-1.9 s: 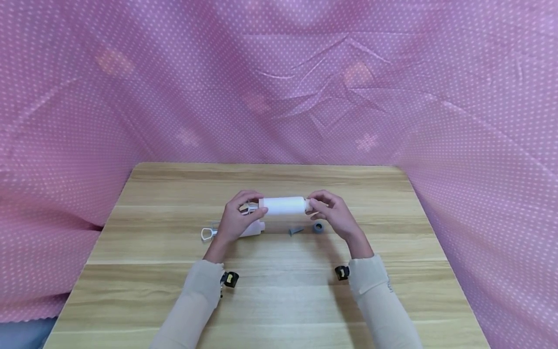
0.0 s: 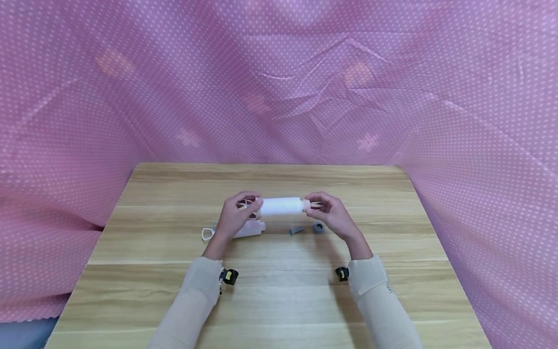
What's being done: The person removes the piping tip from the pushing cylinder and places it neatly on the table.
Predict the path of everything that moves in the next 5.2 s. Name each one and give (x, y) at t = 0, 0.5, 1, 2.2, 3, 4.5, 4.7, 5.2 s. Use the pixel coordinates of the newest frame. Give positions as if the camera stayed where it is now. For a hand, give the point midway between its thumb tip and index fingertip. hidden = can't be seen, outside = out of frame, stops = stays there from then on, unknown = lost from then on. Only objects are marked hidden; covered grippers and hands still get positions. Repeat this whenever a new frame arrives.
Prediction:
white piping cylinder with pink collar: (276, 207) (267, 201) (255, 196) (251, 199) stops
pale pink screw ring: (306, 205) (308, 204) (309, 205) (309, 207) (306, 206) (295, 207) stops
pale pink piping tip: (315, 205) (317, 204) (319, 206) (319, 208) (316, 207) (303, 208) stops
left hand: (257, 199) (250, 197) (241, 192) (237, 193) (234, 191) (285, 204) (289, 208) (290, 209)
right hand: (302, 205) (304, 205) (306, 206) (305, 207) (302, 206) (291, 208) stops

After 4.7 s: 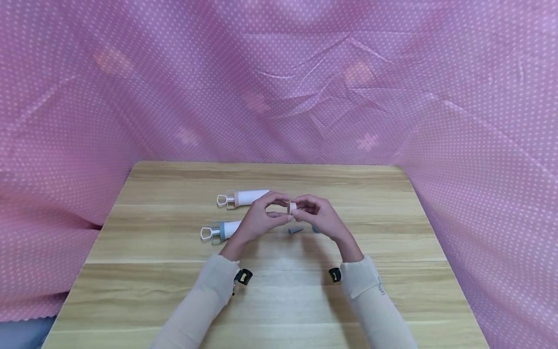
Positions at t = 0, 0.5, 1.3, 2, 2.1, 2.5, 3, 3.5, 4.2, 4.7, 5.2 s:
pale pink piping tip: (302, 208) (302, 209) (296, 207) (298, 205) (298, 206) (296, 206) (296, 206) (292, 206) (288, 207) stops
right hand: (289, 208) (288, 210) (297, 210) (302, 206) (302, 206) (299, 207) (297, 207) (296, 207) stops

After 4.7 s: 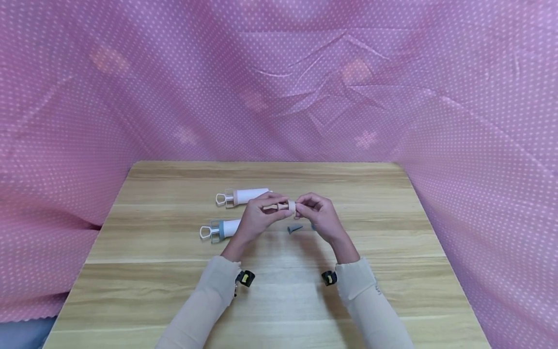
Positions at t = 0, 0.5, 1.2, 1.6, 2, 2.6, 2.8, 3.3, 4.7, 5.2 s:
pale pink screw ring: (291, 206) (291, 205) (290, 205) (291, 203) (293, 203) (300, 205) (303, 205) (308, 201) (313, 197) (312, 195)
pale pink piping tip: (284, 206) (283, 206) (282, 207) (281, 204) (282, 204) (285, 206) (286, 204) (286, 199) (293, 195) (295, 194)
left hand: (286, 204) (286, 204) (284, 205) (283, 202) (281, 201) (281, 203) (280, 201) (277, 196) (285, 192) (287, 192)
right hand: (292, 205) (291, 205) (286, 205) (288, 203) (290, 202) (297, 203) (299, 203) (303, 199) (306, 194) (306, 192)

